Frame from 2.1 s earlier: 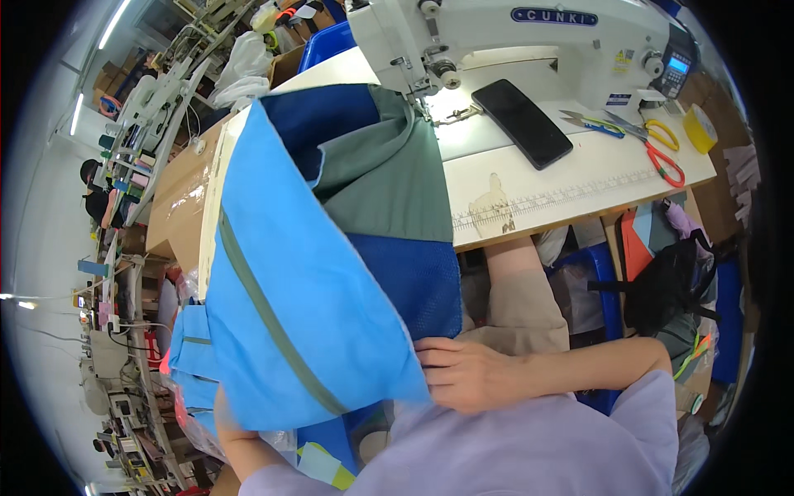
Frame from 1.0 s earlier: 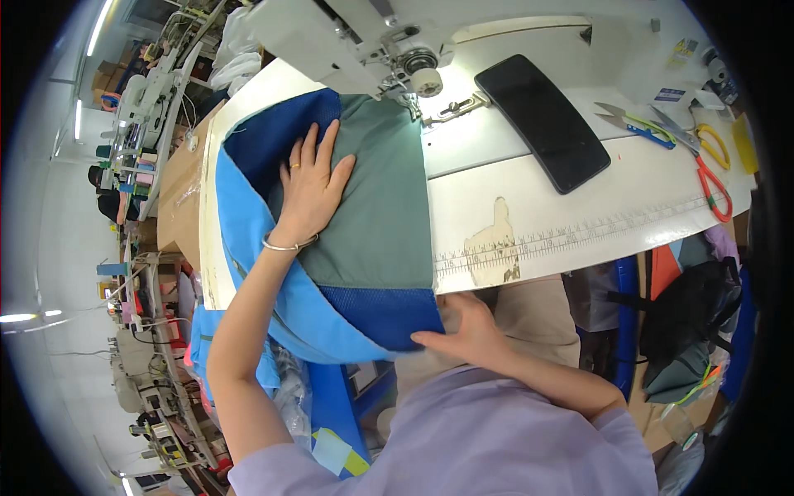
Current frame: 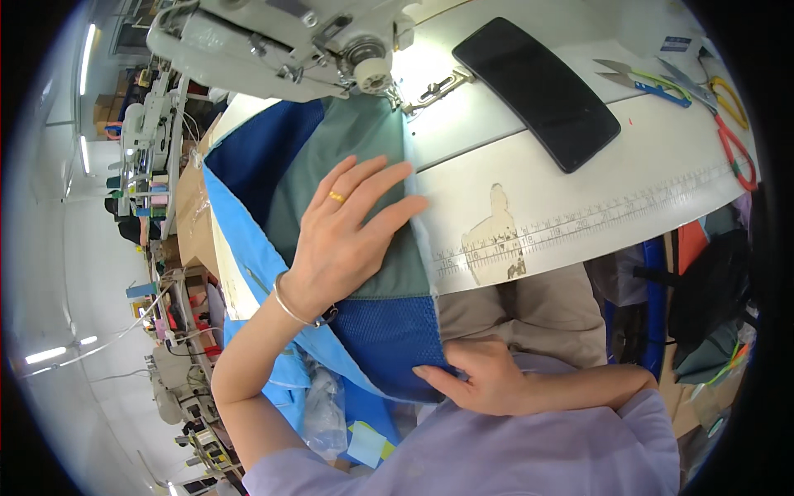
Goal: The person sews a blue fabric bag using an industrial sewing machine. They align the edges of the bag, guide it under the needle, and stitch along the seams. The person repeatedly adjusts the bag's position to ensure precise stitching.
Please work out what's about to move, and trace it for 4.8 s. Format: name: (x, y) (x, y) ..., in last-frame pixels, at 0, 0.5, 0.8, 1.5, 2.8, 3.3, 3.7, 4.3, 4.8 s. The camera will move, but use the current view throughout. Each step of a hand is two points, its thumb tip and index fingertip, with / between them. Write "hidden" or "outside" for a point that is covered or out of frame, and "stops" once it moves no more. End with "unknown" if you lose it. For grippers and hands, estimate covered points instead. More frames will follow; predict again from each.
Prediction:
blue fabric bag with green zipper: (329, 248) (330, 247) (332, 248) (338, 244) (329, 221) (316, 210) (314, 212) (315, 265) (328, 224)
left hand: (377, 221)/(417, 198) (389, 223)/(411, 221) (414, 258)/(437, 239) (424, 267)/(436, 209) (406, 207)/(411, 175) (400, 175)/(406, 155) (371, 124)/(376, 113) (394, 452)/(401, 439) (342, 224)/(344, 180)
right hand: (414, 376)/(447, 372) (410, 386)/(461, 374) (424, 368)/(453, 367) (431, 385)/(437, 380) (435, 347)/(457, 355) (428, 321)/(427, 351) (431, 263)/(396, 307) (407, 331)/(406, 330) (445, 350)/(445, 356)

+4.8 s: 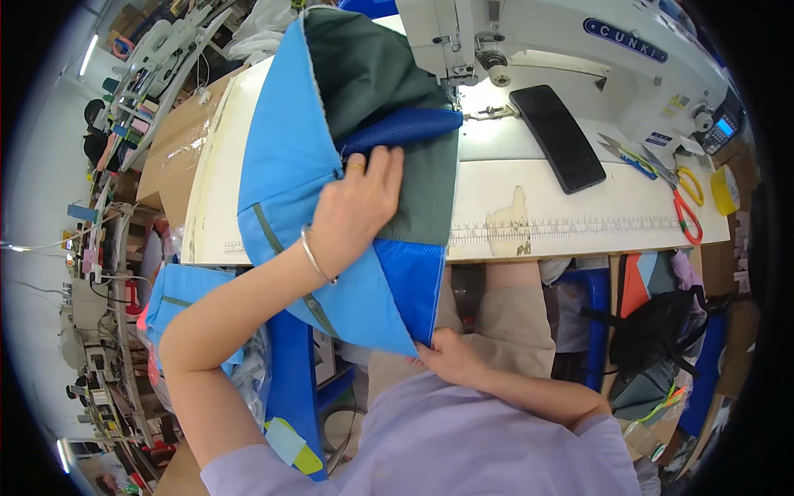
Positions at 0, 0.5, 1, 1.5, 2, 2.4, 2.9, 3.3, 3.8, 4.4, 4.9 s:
blue fabric bag with green zipper: (347, 186) (352, 190) (347, 193) (352, 186) (353, 193) (346, 193) (350, 190) (355, 187) (356, 185) (363, 164) (361, 171)
left hand: (369, 186)/(391, 148) (370, 143)/(391, 116) (373, 157)/(394, 130) (389, 141)/(389, 142) (408, 241)/(455, 211) (381, 162)/(418, 138) (410, 207)/(430, 192) (408, 248)/(442, 218) (414, 267)/(430, 241) (371, 244)/(374, 228) (392, 278)/(409, 239)
right hand: (410, 345)/(406, 353) (413, 347)/(410, 357) (414, 349)/(424, 358) (415, 347)/(425, 357) (416, 345)/(435, 359) (415, 345)/(425, 359) (416, 348)/(434, 360) (419, 324)/(432, 308) (448, 326)/(444, 319) (396, 273)/(394, 247) (416, 291)/(417, 271)

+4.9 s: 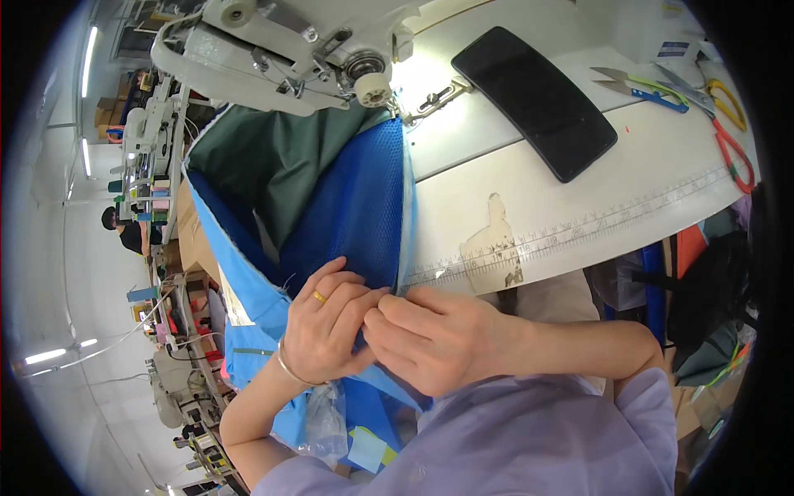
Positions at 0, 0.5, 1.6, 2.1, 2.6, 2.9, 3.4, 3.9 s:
blue fabric bag with green zipper: (310, 242) (309, 239) (310, 235) (318, 229) (319, 220) (323, 215) (327, 215) (319, 212)
left hand: (380, 329)/(383, 292) (368, 328)/(375, 295) (396, 181)/(389, 169) (403, 208)/(408, 167) (414, 205)/(412, 163) (417, 202)/(411, 156) (385, 138)/(375, 105) (389, 210)/(393, 173)
right hand: (397, 346)/(393, 328) (424, 281)/(405, 260) (427, 293)/(416, 266) (458, 279)/(437, 254) (474, 264)/(449, 244) (483, 254)/(456, 237) (456, 186)/(429, 171) (460, 229)/(427, 208)

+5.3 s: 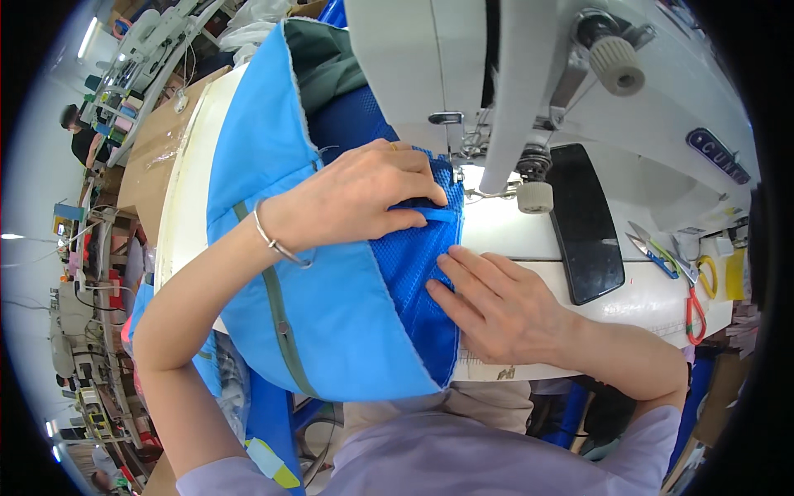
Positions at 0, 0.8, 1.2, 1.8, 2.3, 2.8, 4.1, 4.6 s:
blue fabric bag with green zipper: (329, 236) (327, 246) (330, 251) (337, 258) (332, 260) (330, 238) (329, 212) (325, 202)
left hand: (419, 221)/(439, 199) (410, 219)/(439, 200) (418, 218)/(435, 202) (410, 210)/(442, 196) (407, 221)/(441, 208) (419, 228)/(452, 208) (422, 195)/(452, 188) (420, 188)/(448, 180)
right hand: (459, 316)/(445, 282) (452, 317)/(441, 281) (449, 316)/(439, 281) (450, 311)/(444, 278) (451, 314)/(443, 282) (458, 313)/(446, 283) (475, 289)/(457, 249) (471, 277)/(457, 233)

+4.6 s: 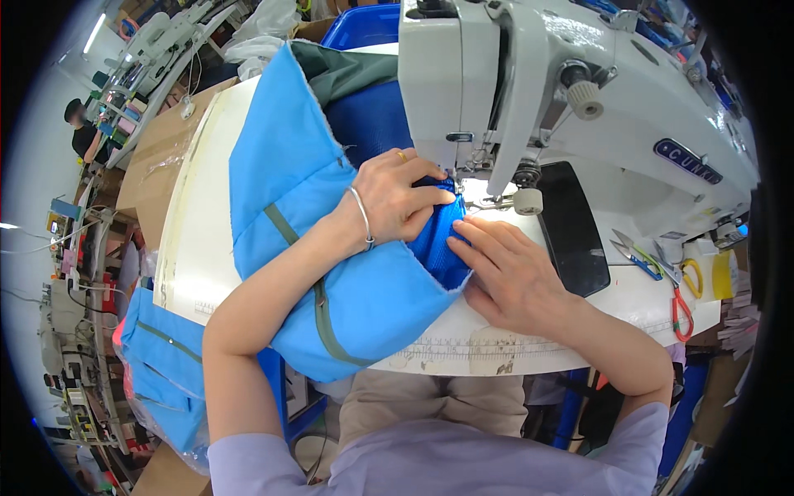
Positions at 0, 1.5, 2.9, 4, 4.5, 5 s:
blue fabric bag with green zipper: (337, 211) (309, 250) (242, 271) hidden hidden hidden
blue fabric bag with green zipper: (165, 360) (165, 360) (165, 360) (157, 356) (147, 321) (185, 351)
left hand: (424, 202)/(450, 195) (407, 225)/(407, 207) (288, 230)/(281, 178) (219, 345)/(191, 327) (120, 328)/(125, 330) (283, 304)/(260, 256)
right hand: (470, 283)/(459, 241) (460, 276)/(458, 236) (501, 314)/(493, 284) (519, 301)/(505, 274) outside unknown

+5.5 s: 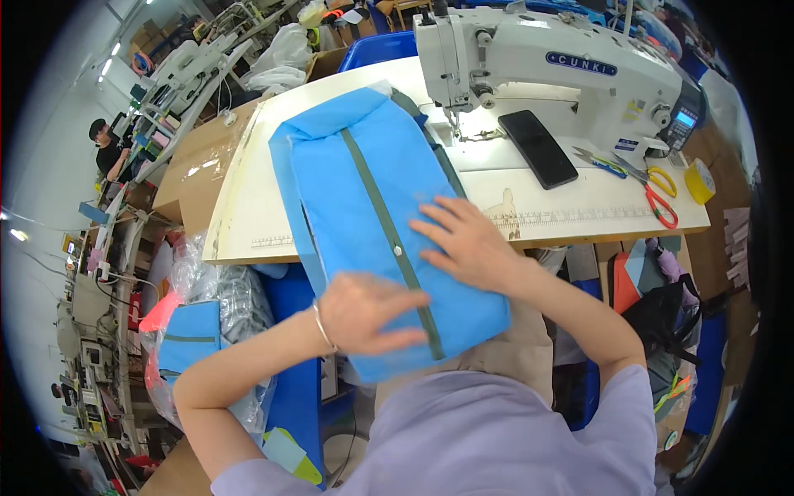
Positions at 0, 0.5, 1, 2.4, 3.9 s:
blue fabric bag with green zipper: (385, 229) (366, 207) (343, 194) (254, 244) (360, 186)
left hand: (412, 327)/(419, 290) (301, 145)/(285, 149) (250, 202)/(263, 173) (98, 156)/(140, 129) (343, 81)/(349, 67)
right hand: (428, 257)/(416, 223) (441, 260)/(432, 228) (441, 190)/(436, 168) (411, 281)/(384, 258) (438, 278)/(409, 251)

